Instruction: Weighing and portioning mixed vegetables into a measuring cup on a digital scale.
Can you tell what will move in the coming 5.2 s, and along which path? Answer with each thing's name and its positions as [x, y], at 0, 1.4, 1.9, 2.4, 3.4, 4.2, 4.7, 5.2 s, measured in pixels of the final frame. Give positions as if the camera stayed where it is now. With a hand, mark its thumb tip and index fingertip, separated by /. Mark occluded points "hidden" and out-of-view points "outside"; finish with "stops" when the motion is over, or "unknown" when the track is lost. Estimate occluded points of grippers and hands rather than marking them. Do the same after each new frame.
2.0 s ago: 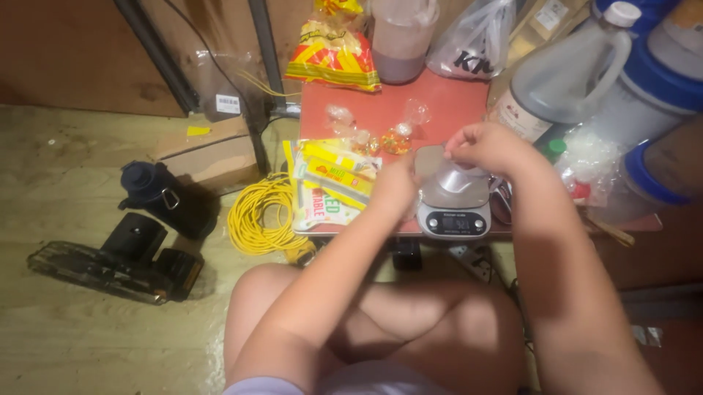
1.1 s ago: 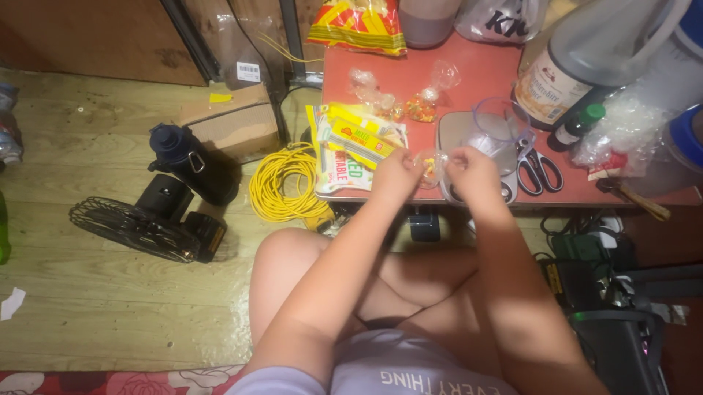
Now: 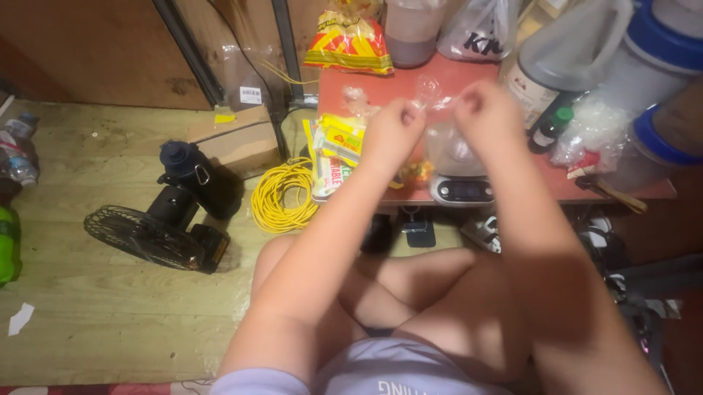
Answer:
small clear plastic bag of mixed vegetables: [420, 159] [422, 163] [420, 160] [418, 153] [416, 165] [413, 168] [414, 171] [417, 177]
left hand: [422, 113]/[413, 116] [416, 135]/[410, 127] [411, 127]/[407, 123] [421, 93]/[415, 91] [430, 133]/[420, 96] [424, 121]/[423, 108] [427, 136]/[422, 132] [443, 154]/[434, 125]
right hand: [457, 103]/[466, 98] [431, 158]/[436, 128] [452, 128]/[463, 125] [471, 84]/[481, 83] [455, 110]/[463, 107] [442, 119]/[459, 88] [445, 96]/[451, 92] [440, 106]/[441, 94]

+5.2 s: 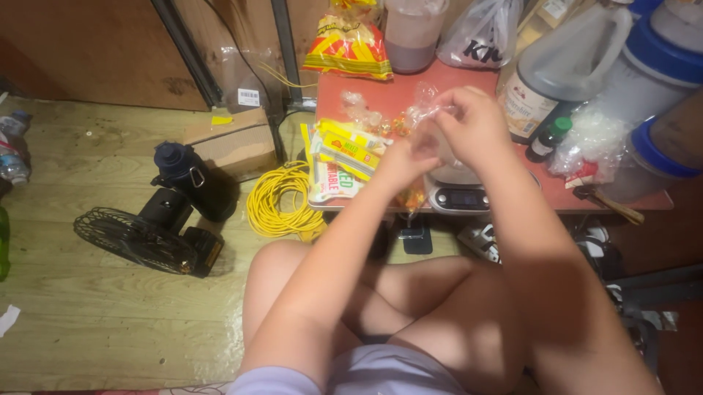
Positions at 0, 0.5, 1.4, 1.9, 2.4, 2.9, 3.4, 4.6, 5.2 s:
small clear plastic bag of mixed vegetables: [415, 187] [416, 186] [416, 184] [408, 184] [404, 187] [410, 188] [422, 154] [411, 170] [415, 167]
left hand: [441, 163]/[433, 135] [436, 169]/[424, 138] [430, 161]/[418, 139] [430, 130]/[425, 120] [420, 133]/[422, 125] [426, 173]/[427, 144] [423, 162]/[426, 156] [405, 132]/[414, 129] [412, 138]/[425, 135]
right hand: [439, 115]/[440, 104] [443, 115]/[443, 107] [445, 131]/[459, 88] [414, 156]/[412, 142] [400, 180]/[398, 170] [403, 157]/[409, 132] [425, 109]/[427, 101] [424, 150]/[432, 148] [416, 157]/[429, 149]

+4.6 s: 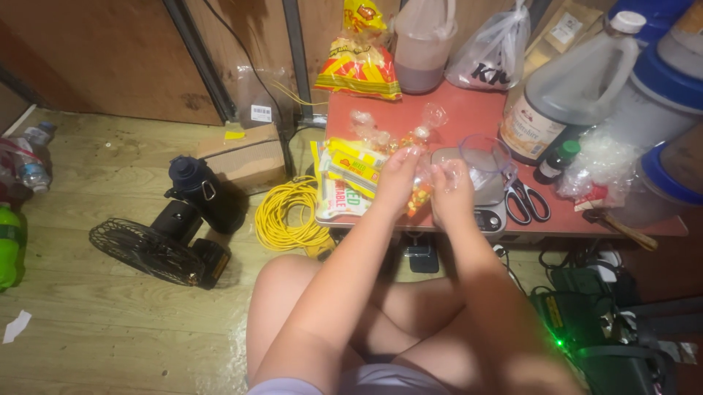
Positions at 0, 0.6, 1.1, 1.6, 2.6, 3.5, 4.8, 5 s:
left hand: [415, 152]/[424, 149] [422, 158]/[434, 155] [421, 163]/[424, 159] [428, 164]/[424, 170] [428, 171]/[431, 160] [431, 166]/[433, 163] [432, 196]/[430, 167] [429, 174]/[426, 160]

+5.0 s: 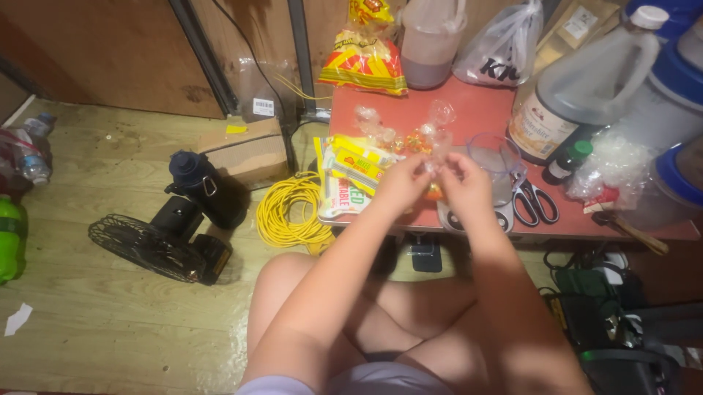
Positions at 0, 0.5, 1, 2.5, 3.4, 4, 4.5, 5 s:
small clear plastic bag of mixed vegetables: [434, 182] [424, 151] [421, 142] stops
left hand: [434, 174]/[431, 159] [423, 150]/[427, 138] [409, 147]/[410, 130] [407, 162]/[406, 134] [440, 231]/[435, 209] [453, 234]/[443, 204] stops
right hand: [442, 169]/[444, 157] [428, 163]/[432, 144] [420, 160]/[424, 147] [426, 163]/[434, 150] [513, 223]/[512, 213] [504, 231]/[503, 219] [492, 227]/[496, 217] [492, 225]/[495, 215]

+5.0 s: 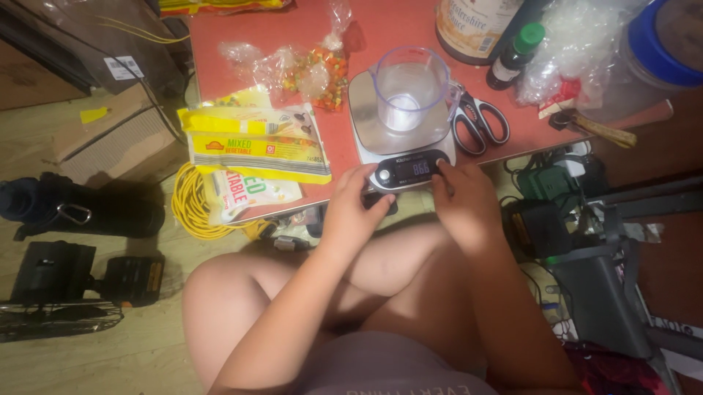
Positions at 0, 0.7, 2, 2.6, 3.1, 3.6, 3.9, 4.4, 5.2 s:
opened yellow and white mixed vegetable packet: [256, 142] [256, 142] [256, 142] [266, 136] [294, 114] [318, 99] [291, 117] [318, 138] [355, 139]
left hand: [390, 198]/[374, 166] [391, 203]/[373, 170] [278, 194]/[242, 170] [293, 164]/[239, 134] [277, 164]/[231, 139] [317, 167]/[261, 119] [335, 171]/[287, 125] [326, 180]/[296, 130] [313, 172]/[299, 139]
right hand: [436, 178]/[439, 163] [434, 187]/[442, 165] [326, 150]/[328, 130] [281, 167]/[289, 127] [324, 122]/[327, 117] [342, 115]/[339, 114] [327, 155]/[325, 142] [349, 164]/[350, 105] [361, 147]/[354, 130]

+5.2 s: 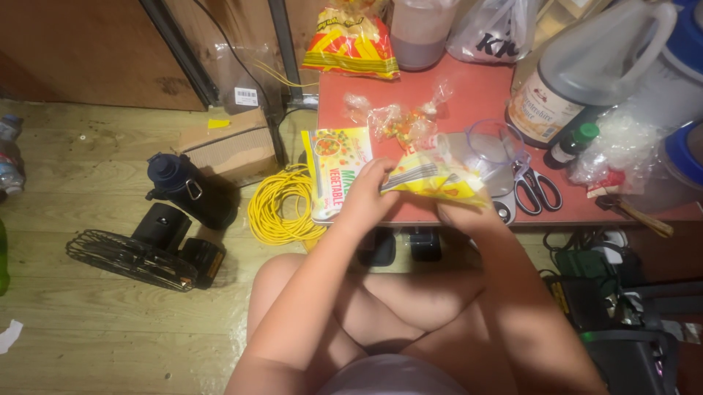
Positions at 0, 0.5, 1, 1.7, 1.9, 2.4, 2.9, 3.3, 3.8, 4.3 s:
opened yellow and white mixed vegetable packet: [431, 178] [417, 177] [421, 180] [419, 163] [414, 169] [418, 168] [429, 170] [419, 165] [431, 173] [437, 169]
left hand: [396, 194]/[393, 166] [392, 196]/[390, 158] [377, 183]/[375, 154] [377, 173]/[376, 142] [380, 175]/[382, 148] [371, 173]/[374, 142] [385, 174]/[394, 136] [401, 167]/[397, 139] [383, 170]/[391, 140] [403, 171]/[404, 148]
right hand: [434, 185]/[430, 171] [433, 185]/[432, 168] [442, 194]/[450, 150] [447, 181]/[452, 139] [445, 166]/[446, 157] [442, 165]/[442, 150] [448, 152]/[444, 147] [449, 155]/[444, 143] [452, 159]/[451, 150] [461, 166]/[456, 139]

